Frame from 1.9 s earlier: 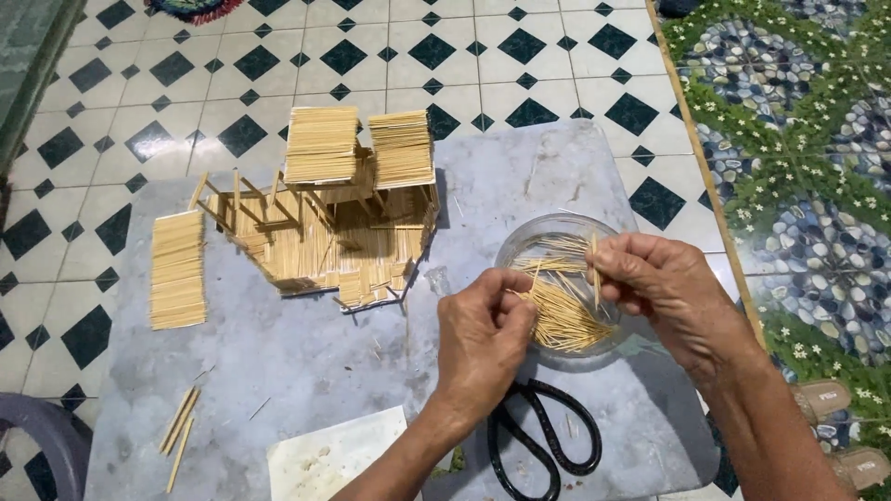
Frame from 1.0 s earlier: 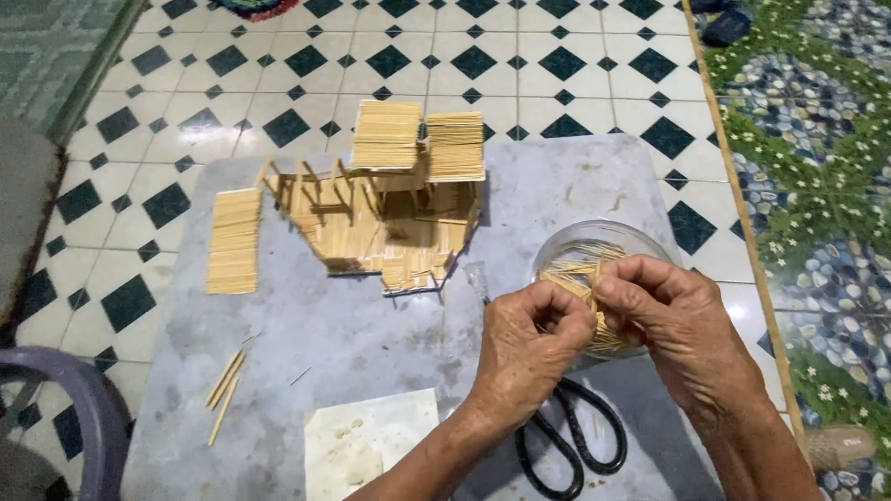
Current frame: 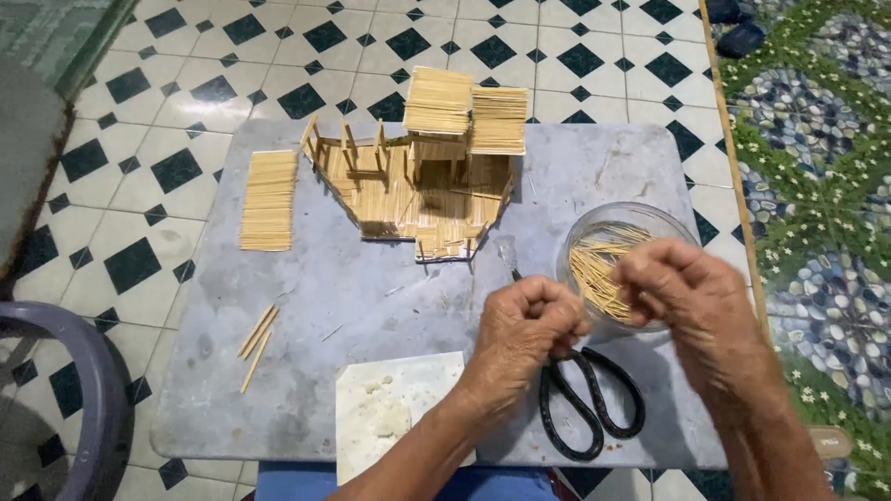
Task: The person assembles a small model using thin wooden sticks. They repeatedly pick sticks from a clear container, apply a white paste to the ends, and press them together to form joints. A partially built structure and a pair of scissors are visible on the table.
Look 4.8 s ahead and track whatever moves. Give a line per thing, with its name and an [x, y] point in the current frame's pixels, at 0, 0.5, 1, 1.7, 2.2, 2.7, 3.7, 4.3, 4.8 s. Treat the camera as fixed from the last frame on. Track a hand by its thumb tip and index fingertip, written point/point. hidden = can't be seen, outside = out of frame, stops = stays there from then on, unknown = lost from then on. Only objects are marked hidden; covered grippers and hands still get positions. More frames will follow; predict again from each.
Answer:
left hand: [580, 302]/[579, 311] [619, 278]/[620, 287] [615, 277]/[617, 272] [531, 278]/[528, 287] [528, 282]/[526, 288] [524, 285]/[521, 291] [521, 288]/[520, 297] [528, 291]/[525, 298] [536, 296]/[531, 301]
right hand: [632, 263]/[628, 273] [711, 250]/[714, 249] [616, 293]/[611, 276] [600, 293]/[598, 280] [606, 260]/[618, 269] [617, 258]/[617, 256] [607, 262]/[614, 265] [632, 251]/[632, 267] [629, 254]/[628, 264]

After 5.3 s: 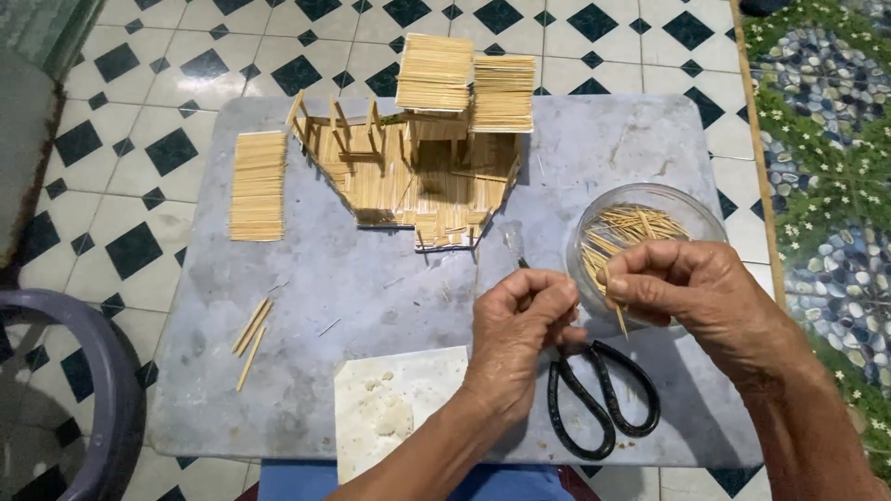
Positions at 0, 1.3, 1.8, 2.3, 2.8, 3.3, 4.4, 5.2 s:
small bunch of thin wooden sticks: [574, 315] [553, 313] [555, 307] [553, 313] [550, 310] [532, 311] [542, 324] [514, 295]
left hand: [574, 286]/[570, 289] [553, 286]/[553, 293] [549, 282]/[550, 289] [552, 297]/[552, 300] [549, 310]/[548, 323] [538, 320]/[542, 312] [541, 329]/[545, 326] [517, 308]/[520, 309]
right hand: [609, 282]/[609, 286] [660, 247]/[658, 235] [577, 317]/[574, 322] [557, 323]/[567, 314] [559, 306]/[554, 297] [535, 305]/[540, 306] [543, 309]/[541, 312] [626, 270]/[625, 261]

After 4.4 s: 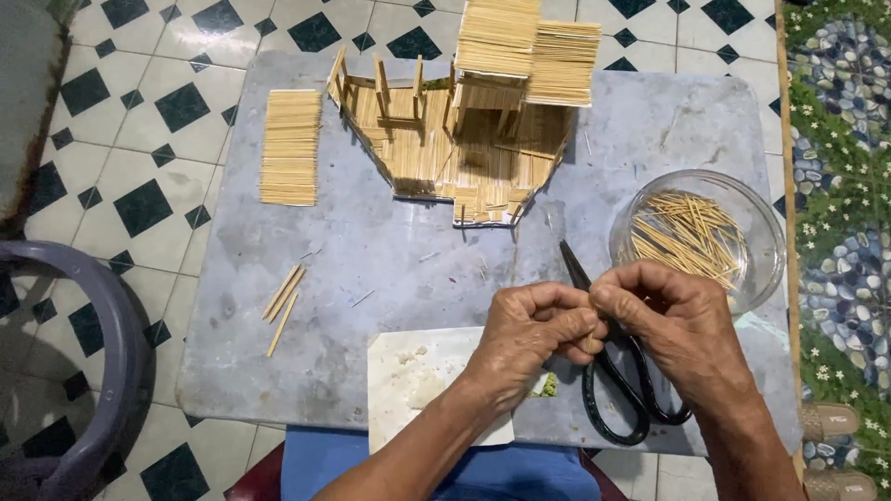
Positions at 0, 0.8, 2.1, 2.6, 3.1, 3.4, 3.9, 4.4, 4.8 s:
small bunch of thin wooden sticks: [596, 309] [567, 277] [556, 274] [554, 274] [559, 276] [560, 276] [573, 279] [571, 294] [565, 304]
thin wooden stick: hidden hidden hidden hidden [680, 243] [680, 246] [639, 287] hidden hidden
left hand: [598, 315]/[599, 311] [570, 291]/[572, 292] [559, 287]/[561, 291] [555, 287]/[556, 291] [562, 290]/[563, 294] [564, 294]/[565, 296] [578, 294]/[580, 290] [572, 306]/[576, 305] [563, 318]/[569, 312]
right hand: [597, 294]/[594, 296] [678, 259]/[677, 249] [675, 234]/[671, 244] [688, 252]/[681, 251] [688, 254]/[675, 250] [690, 254]/[684, 256] [653, 304]/[647, 286] [586, 324]/[603, 311] [575, 331]/[601, 327]

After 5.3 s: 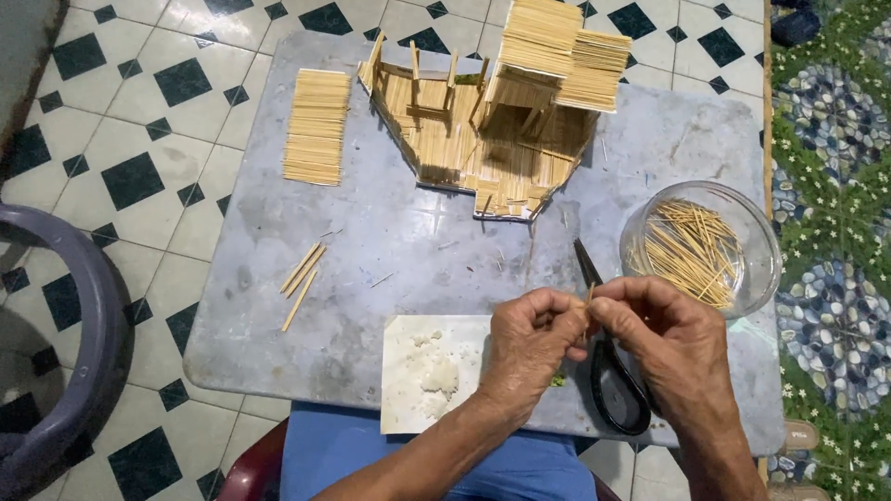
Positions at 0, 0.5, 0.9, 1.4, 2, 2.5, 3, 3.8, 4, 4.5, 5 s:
small bunch of thin wooden sticks: [590, 301] [590, 311] [587, 312] [589, 312] [589, 292] [585, 283] stops
right hand: [598, 305]/[597, 298] [593, 308]/[592, 304] [592, 305]/[589, 306] [591, 300]/[592, 307] [711, 235]/[700, 233] [687, 237]/[686, 232] [690, 241]/[686, 246] [701, 245]/[689, 238] [690, 248]/[685, 240] [683, 251]/[683, 242] [689, 243]/[683, 247]

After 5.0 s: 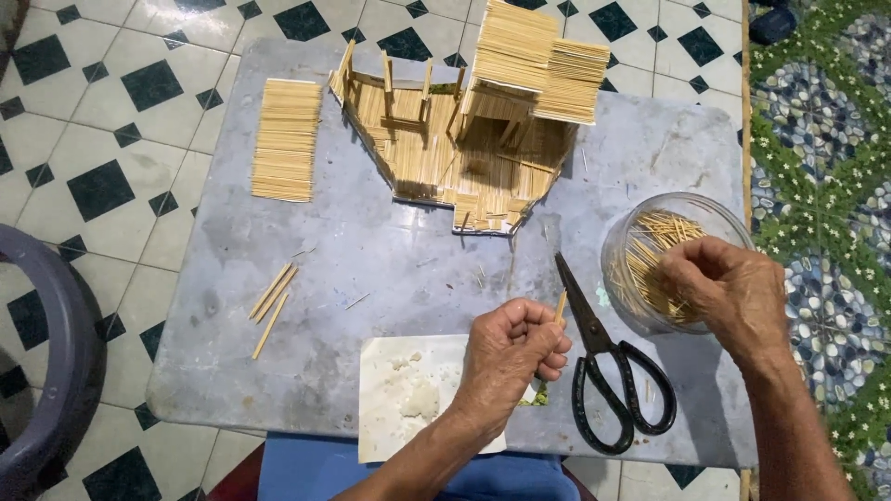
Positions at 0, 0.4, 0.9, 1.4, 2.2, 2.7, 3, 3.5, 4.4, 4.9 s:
small bunch of thin wooden sticks: [561, 306] [562, 307] [558, 304] [566, 307] [566, 310] [565, 312] [563, 315] [561, 314] [559, 318] [559, 337]
thin wooden stick: hidden hidden hidden hidden hidden [666, 256] [666, 258] [658, 268] [577, 326] hidden
left hand: [563, 323]/[562, 329] [565, 324]/[564, 329] [562, 318]/[561, 326] [567, 326]/[566, 331] [569, 327]/[568, 333] [567, 328]/[565, 336] [567, 330]/[565, 338] [565, 331]/[563, 339] [568, 336]/[565, 338] [564, 356]/[561, 355]
right hand: [668, 260]/[663, 263] [658, 256]/[665, 252] [670, 254]/[674, 266] [674, 261]/[684, 282] [658, 255]/[668, 258] [678, 265]/[669, 263] [673, 272]/[664, 267] [669, 263]/[668, 273] [589, 351]/[593, 335] [574, 368]/[593, 357]

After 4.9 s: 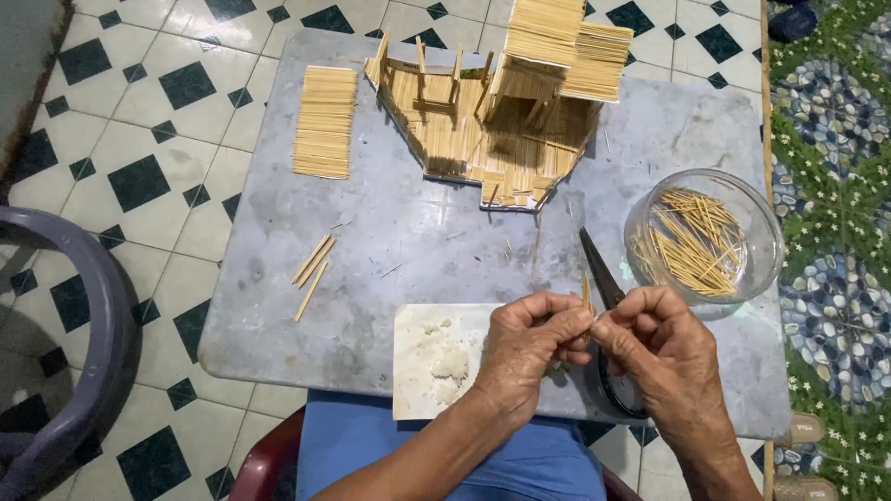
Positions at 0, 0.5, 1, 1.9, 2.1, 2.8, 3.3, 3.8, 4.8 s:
small bunch of thin wooden sticks: [586, 298] [583, 308] [587, 319] [586, 328] [590, 335] [573, 332] [554, 335] [525, 283] [507, 306]
left hand: [591, 313]/[588, 314] [587, 318]/[585, 326] [587, 331]/[587, 334] [593, 337]/[589, 344] [598, 343]/[593, 349] [576, 343]/[574, 345] [554, 346]/[554, 350] [450, 297]/[460, 287] [494, 328]/[497, 334]
right hand: [600, 327]/[619, 316] [605, 318]/[602, 327] [597, 315]/[594, 333] [593, 317]/[589, 324] [594, 321]/[596, 333] [587, 319]/[575, 321] [554, 338]/[555, 339] [530, 271]/[535, 271] [498, 313]/[502, 326]

